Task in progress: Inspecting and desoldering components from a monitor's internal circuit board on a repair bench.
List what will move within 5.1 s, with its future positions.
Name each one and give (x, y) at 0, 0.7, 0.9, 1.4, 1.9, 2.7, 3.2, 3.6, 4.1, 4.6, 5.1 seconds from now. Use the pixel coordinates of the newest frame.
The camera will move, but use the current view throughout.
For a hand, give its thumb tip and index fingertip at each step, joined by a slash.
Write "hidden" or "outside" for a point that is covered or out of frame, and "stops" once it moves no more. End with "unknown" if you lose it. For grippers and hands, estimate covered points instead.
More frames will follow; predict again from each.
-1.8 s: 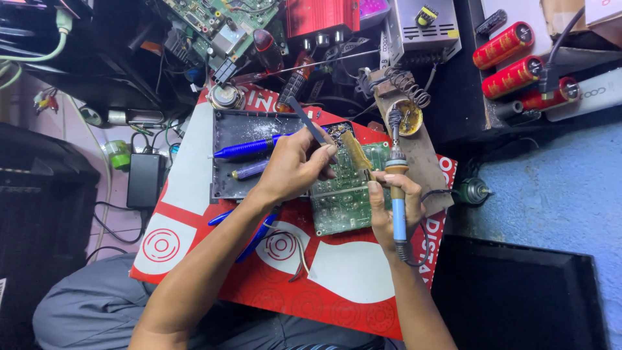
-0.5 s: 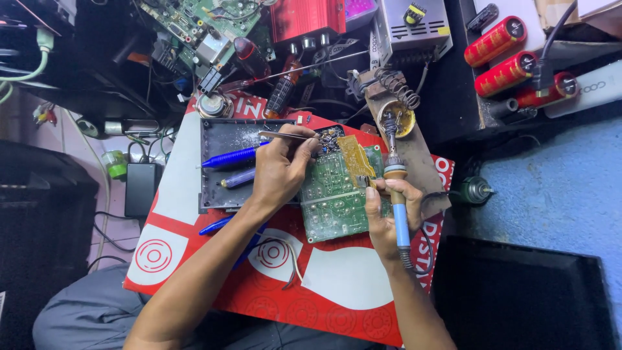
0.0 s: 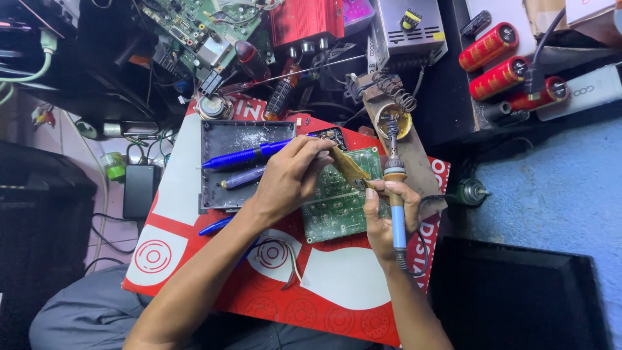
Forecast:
soldering iron with blue handle: (395, 179) (414, 191) (411, 192) (393, 189) (388, 189) (394, 237) (381, 236) (373, 233) (393, 224) (428, 199) (421, 194)
metal tweezers: (297, 133) (311, 127) (312, 130) (315, 142) (303, 177) (307, 239) (302, 236) (301, 236) (302, 235) stops
small yellow circuit board: (348, 167) (352, 178) (351, 179) (333, 187) stops
left hand: (330, 156)/(334, 148) (327, 161)/(326, 172) (327, 162)/(326, 173) (317, 164)/(310, 164) (294, 190)/(296, 176) (283, 239)/(297, 222) (281, 236)/(292, 220) (281, 237)/(290, 224) (282, 237)/(290, 223) stops
right hand: (371, 189)/(387, 185) (372, 204)/(404, 203) (373, 206)/(402, 203) (370, 204)/(376, 198) (371, 212)/(367, 196) (370, 281)/(373, 249) (356, 273)/(362, 242) (353, 268)/(356, 238) (381, 251)/(393, 232) (421, 217)/(423, 207) (435, 214)/(426, 208)

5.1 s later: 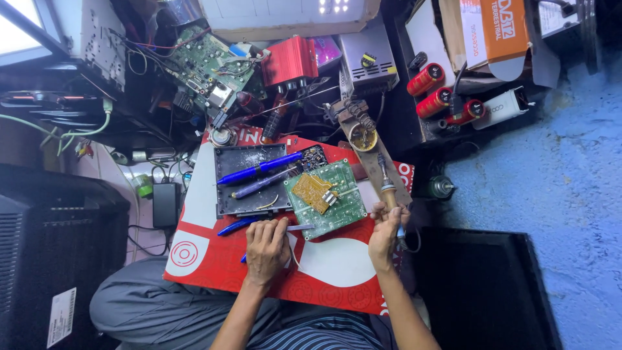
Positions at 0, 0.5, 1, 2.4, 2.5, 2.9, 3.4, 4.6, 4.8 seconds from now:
soldering iron with blue handle: (389, 192) (389, 190) (386, 190) (398, 160) (397, 157) (397, 155) (398, 154) (398, 162) (396, 163)
right hand: (399, 208)/(394, 203) (405, 206)/(396, 207) (404, 215)/(392, 212) (431, 182)/(427, 178) (433, 179)/(428, 175) (431, 173)/(429, 169) (426, 171)/(425, 167) (429, 184)/(421, 176) (422, 183)/(416, 176)

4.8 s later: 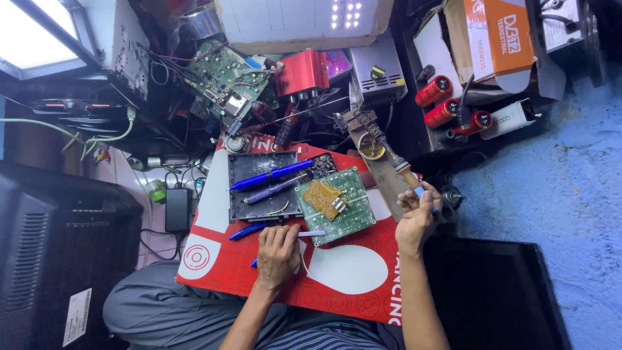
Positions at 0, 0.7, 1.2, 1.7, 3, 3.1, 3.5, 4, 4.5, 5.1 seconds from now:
metal tweezers: (306, 233) (311, 240) (310, 247) hidden hidden hidden hidden hidden hidden hidden
small yellow circuit board: (325, 199) (325, 199) (325, 199) (325, 199) (330, 204) (329, 203) (328, 204) (330, 218) (333, 224) (327, 231)
large green and brown monitor circuit board: (335, 206) (335, 206) (336, 205) (336, 207) (337, 209) (336, 208) (337, 208) (338, 209) (340, 214) (333, 223)
left hand: (293, 236)/(298, 225) (300, 242)/(304, 231) (310, 250)/(308, 236) (307, 236)/(298, 224) (343, 229)/(325, 195) (343, 226)/(325, 194) (335, 220)/(324, 195) (335, 240)/(329, 214) (319, 238)/(333, 220) (327, 254)/(324, 229)
right hand: (430, 191)/(425, 184) (367, 214)/(384, 204) (364, 214)/(368, 208) (363, 213)/(364, 209) (373, 216)/(366, 209) (375, 217)/(369, 211) (375, 215)/(369, 209) (377, 214)/(371, 206) (383, 214)/(378, 210) (378, 211)/(374, 217)

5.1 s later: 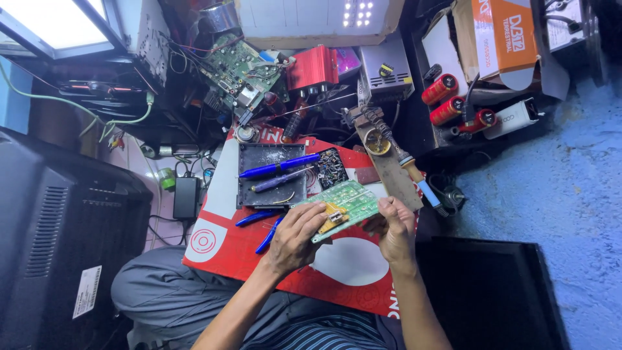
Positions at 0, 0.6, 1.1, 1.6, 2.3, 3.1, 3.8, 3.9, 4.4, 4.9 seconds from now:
small yellow circuit board: (331, 217) (318, 229) hidden hidden hidden hidden hidden hidden hidden hidden
large green and brown monitor circuit board: (337, 209) (337, 224) (314, 217) (297, 203) (259, 190) (274, 208) (298, 232) (299, 232) (290, 232) (290, 232)
small black tray of screws: (331, 169) (331, 169) (331, 169) (331, 169) (331, 169) (331, 169) (331, 169) (331, 169) (332, 184) (338, 192)
left hand: (331, 237)/(329, 213) (320, 244)/(322, 223) (287, 204)/(298, 214) (264, 186)/(284, 193) (234, 186)/(237, 190) (253, 203)/(252, 201) (294, 226)/(283, 216) (294, 226)/(283, 216) (284, 226)/(273, 217) (282, 226)/(272, 216)
right hand: (382, 201)/(377, 208) (377, 206)/(369, 221) (330, 241)/(349, 200) (311, 237)/(328, 195) (288, 229)/(297, 191) (327, 224)/(334, 204) (332, 214)/(348, 190) (330, 211)/(346, 185) (331, 206)/(349, 185) (332, 210)/(350, 190)

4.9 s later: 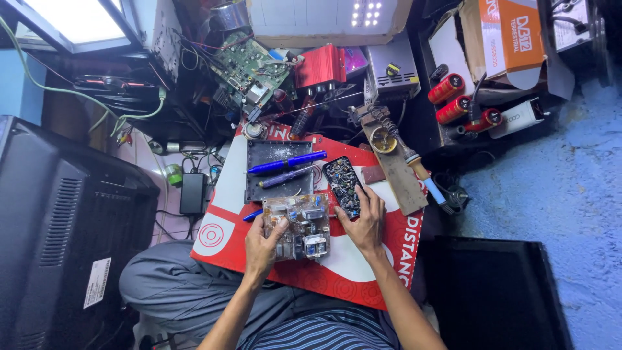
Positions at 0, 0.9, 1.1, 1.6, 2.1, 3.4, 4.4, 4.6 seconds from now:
large green and brown monitor circuit board: (296, 227) (286, 222) (303, 226) (315, 227) (318, 225) (309, 222) (302, 219) (296, 215)
left hand: (289, 220)/(279, 211) (272, 218)/(267, 215) (293, 221)/(282, 212) (308, 219)/(301, 216) (307, 221)/(303, 216) (281, 215)/(287, 203) (272, 213)/(280, 204) (263, 212)/(272, 203)
right hand: (337, 207)/(355, 187) (337, 220)/(348, 202) (320, 240)/(336, 206) (327, 222)/(330, 209) (329, 219)/(330, 208) (329, 214)/(326, 205) (321, 211)/(318, 200) (316, 207)/(313, 196)

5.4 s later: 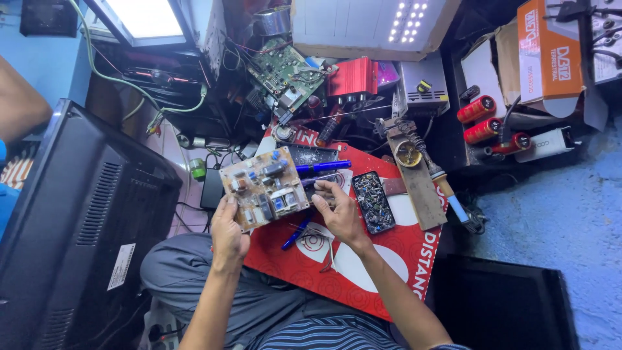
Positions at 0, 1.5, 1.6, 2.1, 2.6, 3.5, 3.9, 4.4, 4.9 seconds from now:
large green and brown monitor circuit board: (264, 188) (278, 88) (279, 85) (286, 90) (301, 81) (295, 75) (299, 73) stops
left hand: (233, 197)/(237, 189) (251, 101)/(251, 95) (254, 97)/(253, 92) (260, 101)/(262, 95) (271, 86)/(274, 84) (265, 78)/(268, 79) (270, 74)/(270, 71) (269, 83)/(263, 70) (274, 82)/(266, 71)
right hand: (314, 196)/(316, 182) (312, 110)/(317, 98) (312, 110)/(316, 98) (317, 112)/(320, 100) (318, 113)/(325, 111) (310, 107)/(321, 97) (310, 108)/(323, 99) (308, 111)/(323, 101) (307, 114)/(319, 103)

